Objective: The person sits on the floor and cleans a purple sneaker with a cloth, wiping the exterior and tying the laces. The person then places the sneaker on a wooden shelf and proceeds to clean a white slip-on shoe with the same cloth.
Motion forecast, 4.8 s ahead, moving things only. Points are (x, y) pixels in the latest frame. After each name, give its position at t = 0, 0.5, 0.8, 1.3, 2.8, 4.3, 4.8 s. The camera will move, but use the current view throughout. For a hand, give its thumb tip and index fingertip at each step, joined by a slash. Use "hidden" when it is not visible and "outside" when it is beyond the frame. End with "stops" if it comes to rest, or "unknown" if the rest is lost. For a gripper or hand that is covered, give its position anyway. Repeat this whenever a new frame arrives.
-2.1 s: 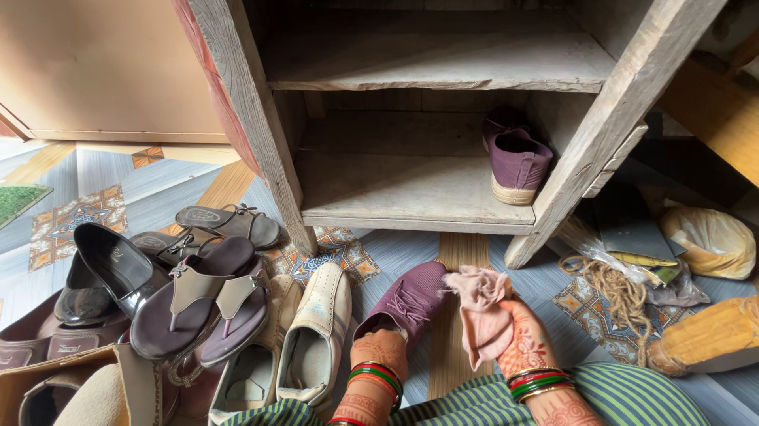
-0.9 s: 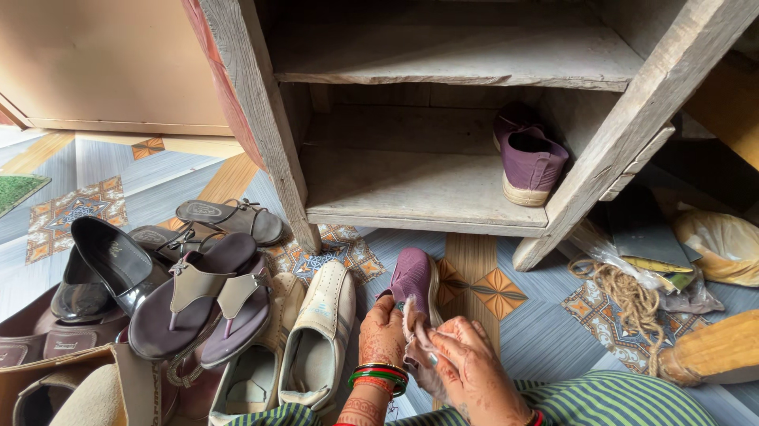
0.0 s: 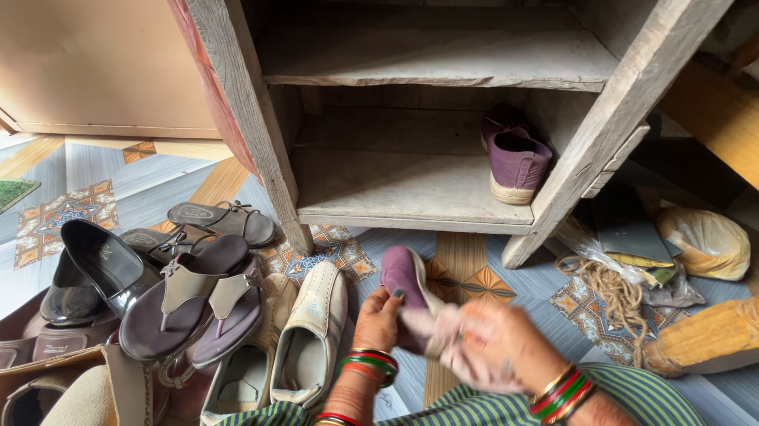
purple lace-up sneaker: (407, 298) (427, 313) (430, 313) (464, 308) (416, 284) (425, 310) (425, 310)
pink cloth: (457, 341) (508, 331) (522, 340) (537, 260) (468, 306) hidden (482, 281)
left hand: (400, 291)/(404, 289) (452, 351)/(458, 346) (437, 382)/(438, 373) (446, 291)/(456, 280) (390, 268)/(384, 270) (395, 307)/(393, 305) (414, 318)/(409, 285)
right hand: (464, 336)/(462, 310) (494, 290)/(490, 296) (503, 296)/(499, 301) (474, 251)/(477, 242) (477, 282)/(479, 262) (472, 306)/(469, 305) (438, 317)/(435, 309)

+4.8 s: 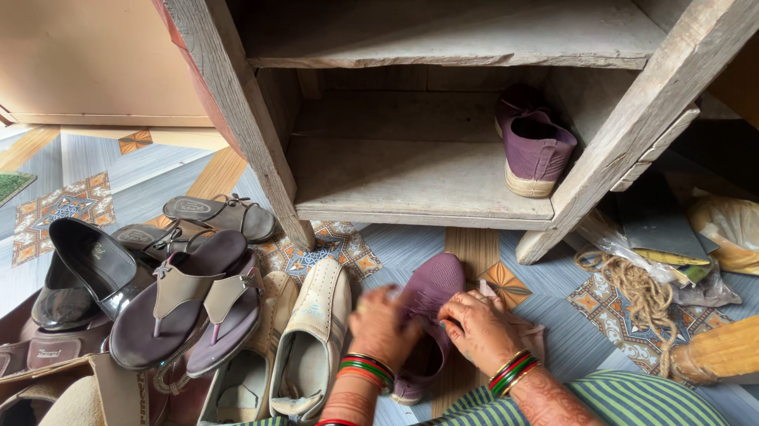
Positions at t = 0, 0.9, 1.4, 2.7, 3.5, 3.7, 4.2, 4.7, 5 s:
left hand: (419, 328)/(412, 290) (417, 337)/(411, 324) (424, 323)/(423, 305) (417, 272)/(427, 257) (417, 305)/(420, 299) (428, 314)/(428, 290) (432, 318)/(431, 313) (412, 309)/(420, 298) (416, 308)/(427, 304)
right hand: (445, 325)/(441, 317) (466, 294)/(469, 287) (444, 330)/(445, 305) (446, 305)/(437, 295) (452, 302)/(442, 302) (448, 304)/(437, 300) (455, 304)/(448, 300) (441, 320)/(441, 311) (445, 315)/(443, 301)

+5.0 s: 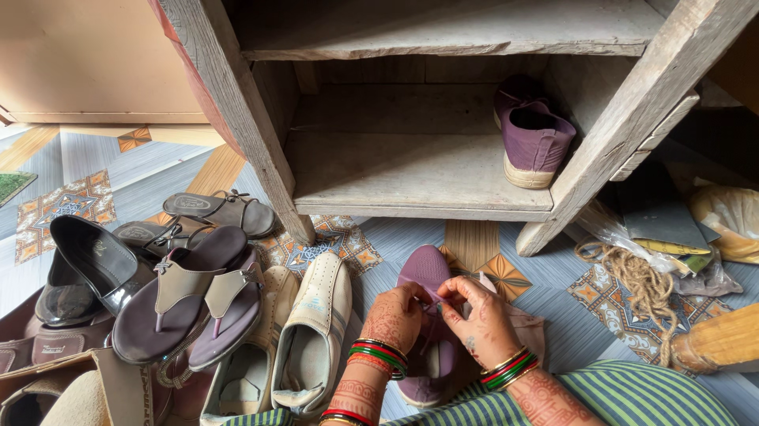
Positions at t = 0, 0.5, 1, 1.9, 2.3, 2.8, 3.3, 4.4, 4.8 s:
left hand: (414, 301)/(425, 298) (416, 297)/(417, 292) (387, 306)/(385, 305) (405, 324)/(423, 316) (414, 324)/(415, 320) (404, 313)/(405, 314) (413, 318)/(409, 315) (430, 296)/(436, 294) (402, 292)/(402, 269)
right hand: (443, 308)/(442, 294) (442, 303)/(447, 291) (466, 302)/(468, 300) (460, 336)/(449, 318) (455, 333)/(457, 322) (458, 323)/(462, 319) (449, 318)/(451, 320) (435, 321)/(429, 314) (440, 311)/(432, 306)

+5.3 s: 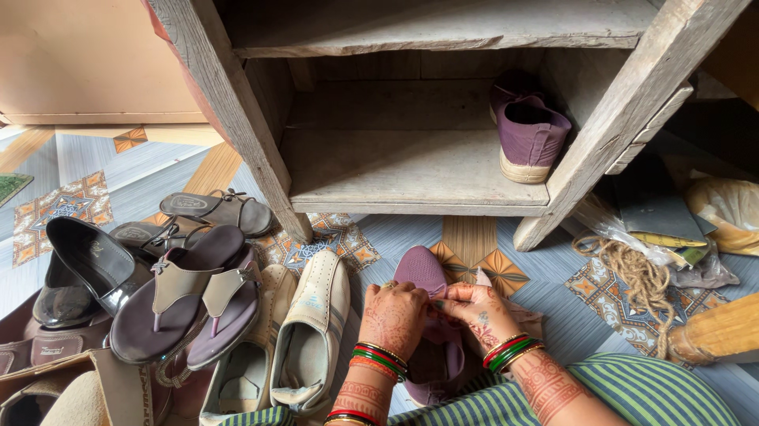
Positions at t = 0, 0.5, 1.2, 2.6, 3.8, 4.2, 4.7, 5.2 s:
purple lace-up sneaker: (433, 325) (433, 327) (432, 325) (431, 320) (429, 307) (427, 312) (418, 308) (404, 298)
pink cloth: (523, 322) (523, 322) (523, 322) (523, 322) (523, 322) (479, 327) (487, 313) (439, 304)
left hand: (422, 303)/(420, 304) (425, 317)/(426, 310) (426, 319)/(428, 311) (419, 295)/(415, 297) (419, 332)/(435, 318) (414, 310)/(414, 303) (409, 307)/(405, 304) (409, 313)/(400, 294)
right hand: (440, 304)/(434, 299) (438, 311)/(435, 303) (440, 313)/(436, 297) (439, 301)/(444, 299) (454, 348)/(453, 328) (490, 305)/(484, 290) (501, 293)/(498, 285) (433, 365)/(435, 359)

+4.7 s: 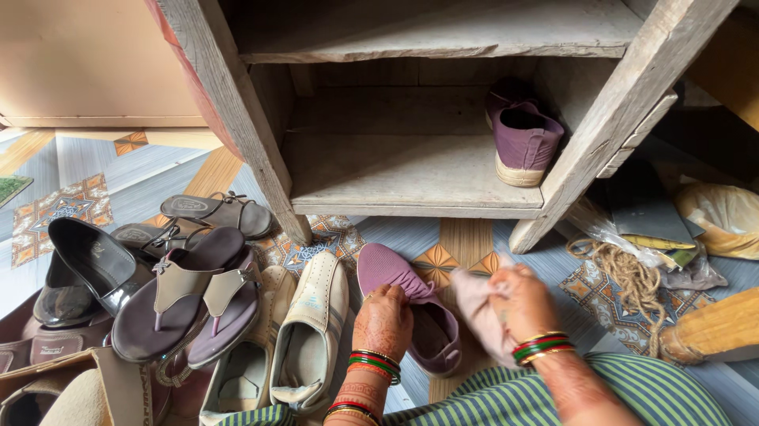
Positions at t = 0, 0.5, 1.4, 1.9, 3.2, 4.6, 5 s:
purple lace-up sneaker: (414, 305) (400, 297) (395, 290) (410, 301) (405, 298) (405, 294) (403, 292)
pink cloth: (482, 310) (435, 301) (426, 298) (466, 289) (420, 325) (417, 307) (418, 312)
left hand: (405, 305)/(402, 302) (405, 311)/(397, 293) (401, 307)/(396, 284) (405, 304)/(402, 287) (402, 307)/(398, 288) (396, 297)/(385, 272) (392, 295)/(367, 257)
right hand: (495, 292)/(492, 284) (429, 362)/(431, 356) (407, 359)/(422, 346) (476, 281)/(484, 245) (435, 332)/(430, 333) (418, 330)/(419, 328) (429, 321)/(426, 303)

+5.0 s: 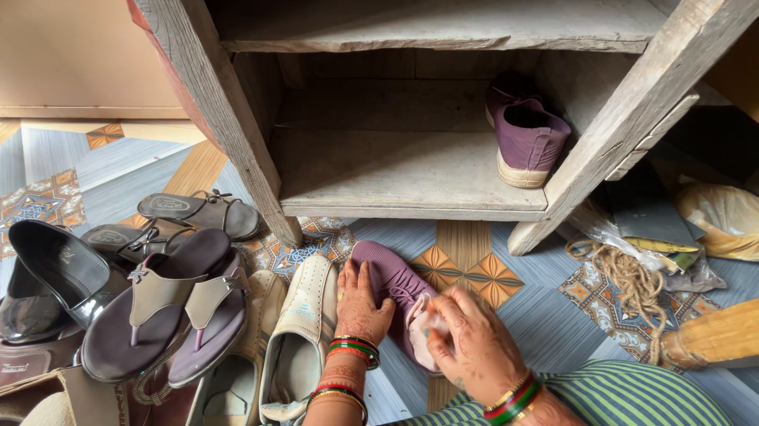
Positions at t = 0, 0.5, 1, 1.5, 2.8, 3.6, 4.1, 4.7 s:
purple lace-up sneaker: (401, 298) (403, 295) (400, 288) (402, 290) (389, 299) (400, 367) (375, 359) (390, 344)
pink cloth: (422, 329) hidden hidden hidden (485, 314) (432, 336) (398, 353) (447, 324)
left hand: (388, 302)/(362, 261) (387, 298)/(364, 256) (384, 293)/(371, 257) (383, 290)/(371, 260) (430, 354)/(418, 336) (372, 306)/(378, 319) (354, 287)/(351, 311) (353, 286)/(348, 315)
right hand: (432, 336)/(429, 316) (385, 369)/(418, 343) (374, 348)/(397, 336) (385, 378)/(401, 338) (501, 306)/(491, 291) (429, 341)/(428, 312) (400, 373)/(386, 349) (442, 314)/(433, 304)

